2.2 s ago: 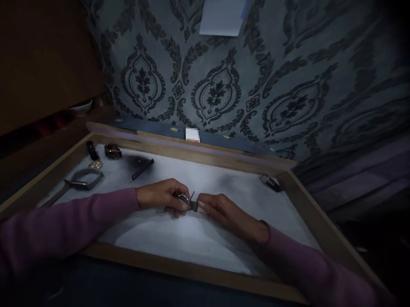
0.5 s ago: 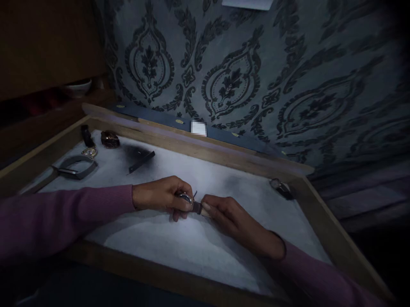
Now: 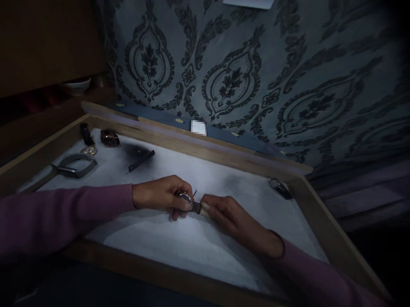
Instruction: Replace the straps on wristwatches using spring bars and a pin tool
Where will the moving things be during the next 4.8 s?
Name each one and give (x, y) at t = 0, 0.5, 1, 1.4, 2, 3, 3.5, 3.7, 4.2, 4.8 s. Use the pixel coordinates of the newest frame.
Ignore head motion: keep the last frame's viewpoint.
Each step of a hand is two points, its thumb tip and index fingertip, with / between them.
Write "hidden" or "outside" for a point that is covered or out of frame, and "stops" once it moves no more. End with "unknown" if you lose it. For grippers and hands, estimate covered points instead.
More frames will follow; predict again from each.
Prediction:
left hand: (197, 212)/(188, 210) (197, 210)/(189, 208) (196, 211)/(192, 211) (198, 210)/(193, 209) (198, 211)/(195, 210) (197, 216)/(192, 214) (196, 217)/(190, 215) (197, 217)/(191, 215) (197, 219)/(191, 217) (197, 220)/(190, 219)
right hand: (199, 204)/(209, 221) (199, 204)/(211, 222) (199, 205)/(211, 221) (200, 203)/(210, 221) (201, 204)/(211, 222) (199, 206)/(212, 221) (200, 208)/(210, 222) (200, 209)/(211, 224) (201, 209)/(211, 225) (202, 213)/(213, 226)

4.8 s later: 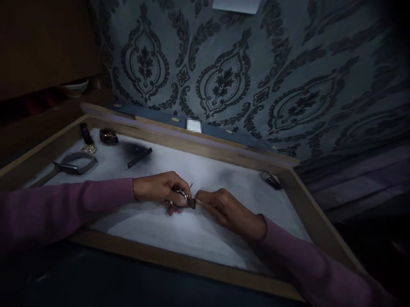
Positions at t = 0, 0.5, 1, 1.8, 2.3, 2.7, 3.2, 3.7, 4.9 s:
left hand: (192, 207)/(186, 207) (186, 211)/(185, 202) (186, 212)/(180, 202) (193, 205)/(185, 198) (193, 204)/(190, 197) (193, 203)/(188, 196) (193, 205)/(186, 199) stops
right hand: (197, 202)/(207, 213) (195, 194)/(203, 209) (194, 197)/(203, 209) (194, 189)/(199, 206) (197, 187)/(196, 202) (197, 188)/(200, 204) (195, 191)/(199, 207) (196, 192)/(202, 209) (197, 190)/(191, 194)

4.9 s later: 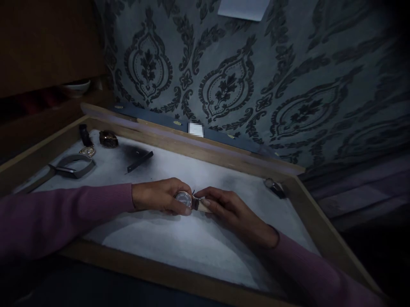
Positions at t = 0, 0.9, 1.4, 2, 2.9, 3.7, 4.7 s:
right hand: (201, 199)/(194, 203) (202, 196)/(204, 214) (202, 198)/(209, 215) (201, 199)/(207, 216) (200, 199)/(199, 211) (200, 201)/(204, 217) (200, 202)/(209, 221)

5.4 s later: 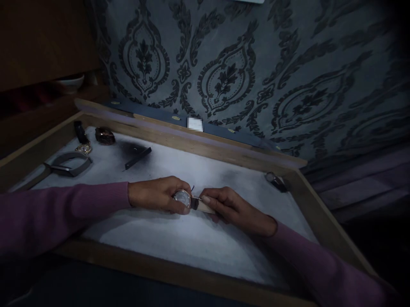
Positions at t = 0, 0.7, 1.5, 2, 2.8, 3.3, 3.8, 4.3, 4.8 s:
left hand: (193, 214)/(187, 208) (193, 215)/(188, 208) (194, 214)/(187, 208) (193, 213)/(187, 207) (194, 214)/(188, 207) (193, 214)/(187, 208) (192, 217)/(186, 210) (193, 219)/(186, 214) (198, 225)/(190, 216)
right hand: (200, 198)/(208, 217) (200, 198)/(208, 217) (199, 198)/(200, 214) (198, 197)/(202, 214) (199, 197)/(202, 213) (198, 197)/(206, 215) (197, 199)/(206, 214) (202, 204)/(210, 218) (203, 203)/(211, 218)

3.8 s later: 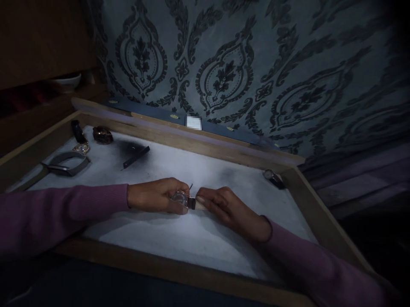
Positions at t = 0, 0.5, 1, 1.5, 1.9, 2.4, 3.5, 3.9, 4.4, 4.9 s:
round wristwatch with brown strap: (180, 199) (181, 200) (184, 203) (186, 204) (185, 197) (190, 189) (186, 189) (186, 185) stops
left hand: (190, 214)/(184, 208) (190, 217)/(184, 212) (195, 222)/(188, 214) (196, 225)/(191, 216) (194, 218)/(192, 202) (187, 195)/(191, 195) (181, 193)/(183, 196) (186, 189)/(182, 194) (185, 191)/(178, 193) (192, 197)/(180, 195)
right hand: (195, 197)/(204, 211) (199, 202)/(208, 216) (200, 200)/(208, 216) (202, 200)/(212, 216) (201, 192)/(213, 207) (206, 182)/(212, 198) (214, 177)/(209, 193) (214, 176)/(211, 193) (213, 175)/(210, 192) (216, 175)/(214, 188)

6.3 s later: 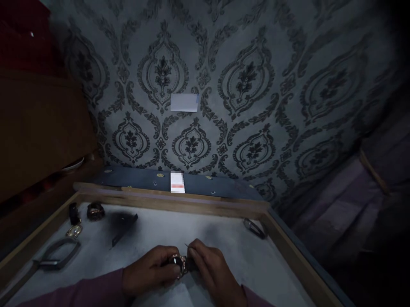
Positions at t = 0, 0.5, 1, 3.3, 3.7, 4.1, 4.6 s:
round wristwatch with brown strap: (177, 262) (173, 266) (172, 269) stops
thin metal pin tool: (188, 246) (186, 255) (184, 258) hidden (181, 264) (182, 265) hidden
left hand: (186, 269)/(175, 276) (180, 283)/(169, 276) (176, 287)/(166, 282) (175, 291)/(167, 285) stops
right hand: (190, 249)/(192, 267) (189, 256)/(188, 271) (186, 258)/(187, 272) unknown

